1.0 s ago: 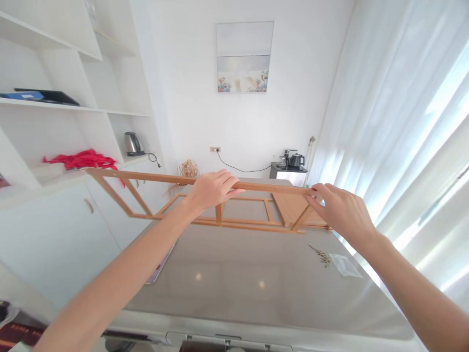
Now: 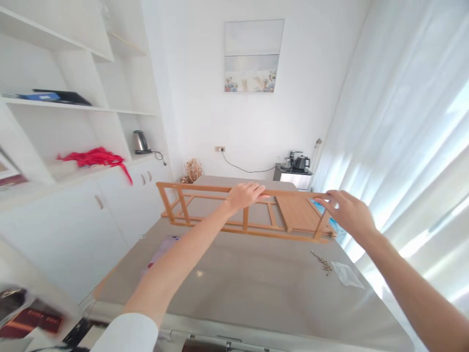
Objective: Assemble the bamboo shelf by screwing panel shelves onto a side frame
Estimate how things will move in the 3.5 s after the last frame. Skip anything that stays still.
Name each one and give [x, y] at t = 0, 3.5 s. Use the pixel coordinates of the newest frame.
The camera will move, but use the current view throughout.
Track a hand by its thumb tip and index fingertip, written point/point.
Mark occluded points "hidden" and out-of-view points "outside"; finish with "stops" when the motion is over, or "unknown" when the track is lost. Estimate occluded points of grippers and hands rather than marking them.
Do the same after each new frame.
bamboo ladder-like side frame: [245, 215] [232, 212]
bamboo shelf panel: [300, 212] [306, 194]
left hand: [269, 198]/[260, 193] [233, 213]/[235, 226]
right hand: [319, 199]/[327, 199] [325, 188]/[334, 195]

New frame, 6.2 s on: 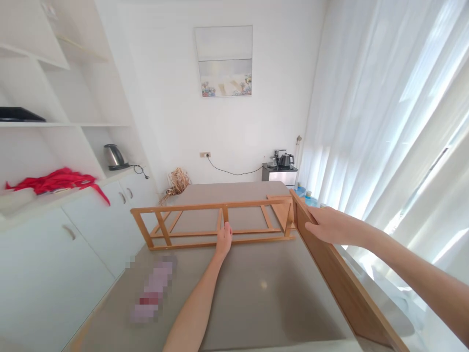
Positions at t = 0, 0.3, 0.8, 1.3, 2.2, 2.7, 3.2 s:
bamboo ladder-like side frame: [226, 221] [226, 220] [226, 221] [221, 188] [158, 238] outside [237, 334]
bamboo shelf panel: [339, 279] [336, 283] [260, 288] [274, 288] [349, 251] [354, 188] [265, 210]
left hand: [227, 223]/[231, 235] [227, 223]/[233, 233] [219, 206]/[227, 206] [209, 160]/[215, 166] [69, 112]/[153, 147] outside [227, 296]/[240, 293]
right hand: [309, 226]/[322, 223] [308, 228]/[320, 229] [246, 239]/[254, 239] [260, 233]/[269, 232] [337, 201]/[345, 205] [345, 140]/[347, 146] [253, 177]/[261, 182]

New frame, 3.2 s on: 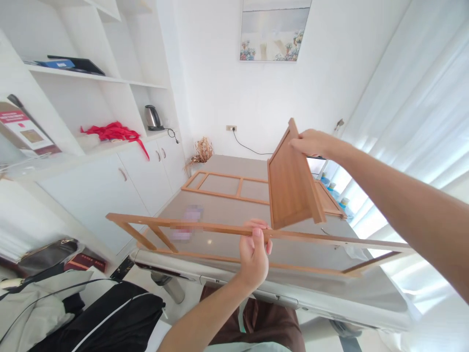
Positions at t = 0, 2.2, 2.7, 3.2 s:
bamboo ladder-like side frame: [260, 251] [265, 248] [271, 244] [271, 246]
bamboo shelf panel: [292, 181] hidden [262, 204] hidden
left hand: [257, 226]/[264, 231] [265, 236]/[266, 236] [267, 234]/[265, 223] [272, 236]/[278, 222]

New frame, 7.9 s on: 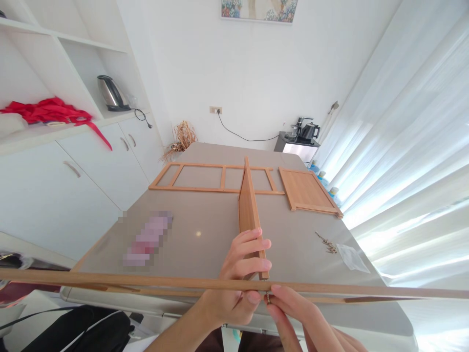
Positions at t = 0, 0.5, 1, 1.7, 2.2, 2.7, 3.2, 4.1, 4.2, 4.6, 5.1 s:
bamboo ladder-like side frame: [262, 289] [262, 289] [263, 291] [259, 298] [261, 297] [261, 298] [265, 297] stops
bamboo shelf panel: [249, 207] [248, 207] [252, 208] [249, 211] [250, 208] [250, 211] [249, 210] [253, 210] [254, 211] [250, 211] [256, 214]
left hand: [257, 305]/[270, 268] [258, 300]/[268, 268] [259, 295]/[268, 273] [261, 300]/[270, 275] [259, 301]/[273, 270] [257, 301]/[273, 273] [264, 293]/[273, 270] [267, 291]/[269, 262] [267, 293]/[269, 262] [272, 290]/[272, 271] [271, 292]/[279, 273]

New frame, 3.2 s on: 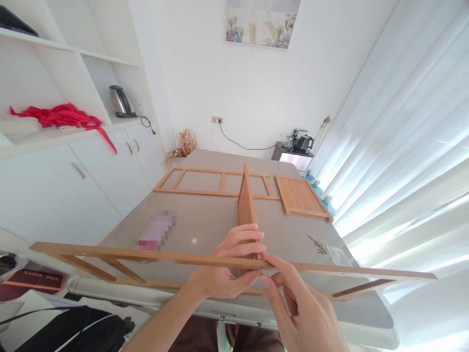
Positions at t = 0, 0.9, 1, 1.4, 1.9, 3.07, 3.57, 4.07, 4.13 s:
bamboo shelf panel: [247, 205] [251, 207] [251, 207] [248, 207] [253, 209] [253, 199] [257, 203] stops
left hand: [258, 272]/[266, 251] [261, 273]/[263, 249] [261, 274]/[263, 250] [265, 270]/[265, 255] [264, 271]/[271, 256] [261, 275]/[274, 254] [260, 269]/[271, 259] [261, 268]/[272, 254] [261, 268]/[273, 254]

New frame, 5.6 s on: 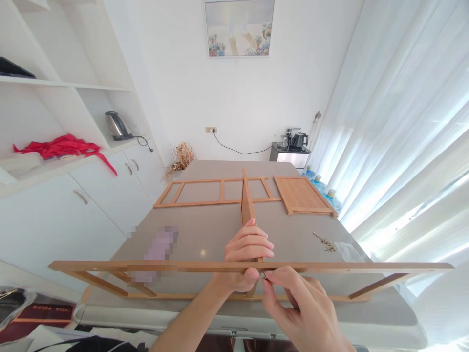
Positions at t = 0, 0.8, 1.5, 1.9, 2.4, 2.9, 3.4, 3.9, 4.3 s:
small hex key: hidden hidden hidden hidden hidden hidden hidden [290, 259] [289, 299]
left hand: [261, 279]/[275, 258] [258, 277]/[275, 257] [257, 277]/[275, 258] [261, 281]/[273, 258] [272, 290]/[274, 258] [273, 285]/[274, 258] [272, 284]/[275, 258] [274, 284]/[275, 258] [271, 288]/[274, 258]
right hand: [273, 281]/[270, 284] [266, 281]/[265, 282] [269, 282]/[264, 283] [269, 280]/[265, 281] [280, 283]/[267, 279] [309, 309]/[301, 307] [292, 259]/[283, 253] [299, 261]/[293, 264] [302, 304]/[292, 294]

